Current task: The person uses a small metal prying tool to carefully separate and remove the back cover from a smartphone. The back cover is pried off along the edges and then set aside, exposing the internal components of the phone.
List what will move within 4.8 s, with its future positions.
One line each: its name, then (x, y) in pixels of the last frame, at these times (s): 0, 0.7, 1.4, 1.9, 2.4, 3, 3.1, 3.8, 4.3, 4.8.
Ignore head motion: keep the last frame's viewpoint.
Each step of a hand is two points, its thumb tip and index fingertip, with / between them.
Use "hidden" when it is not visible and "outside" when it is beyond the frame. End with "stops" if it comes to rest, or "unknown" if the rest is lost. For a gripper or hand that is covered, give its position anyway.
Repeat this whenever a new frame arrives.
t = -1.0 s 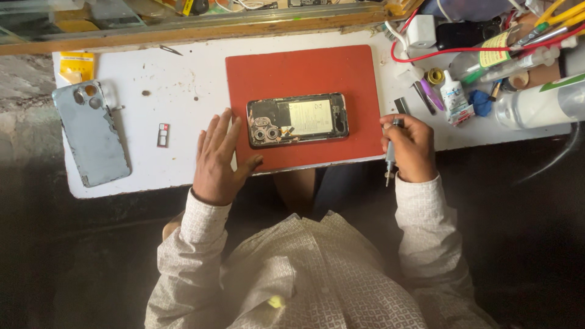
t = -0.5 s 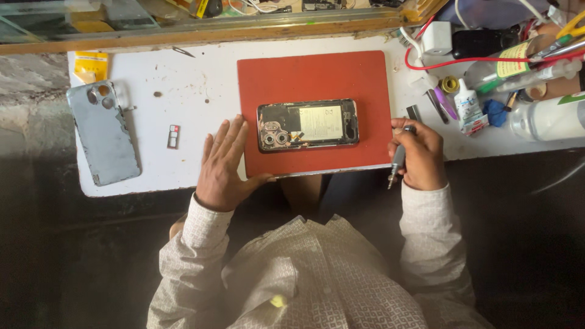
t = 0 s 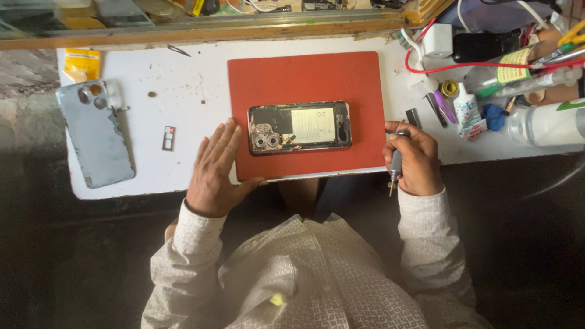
gray precision screwdriver: (396, 163) (404, 141) (381, 141) (375, 143) (370, 143) (355, 142) (355, 143) (355, 136) (360, 135) (358, 139)
left hand: (262, 182)/(237, 127) (269, 161)/(254, 104) (272, 159)/(255, 102) (271, 160)/(256, 104) (272, 160)/(256, 104) (270, 158)/(257, 105) (271, 156)/(258, 105) (271, 156)/(259, 106) (268, 166)/(252, 125) (282, 188)/(278, 173)
right hand: (393, 139)/(386, 129) (416, 130)/(434, 105) (379, 139)/(399, 109) (366, 143)/(373, 116) (368, 147)/(362, 123) (350, 142)/(355, 136) (356, 143)/(357, 141) (350, 129)/(358, 120) (352, 141)/(355, 121) (349, 148)/(353, 126)

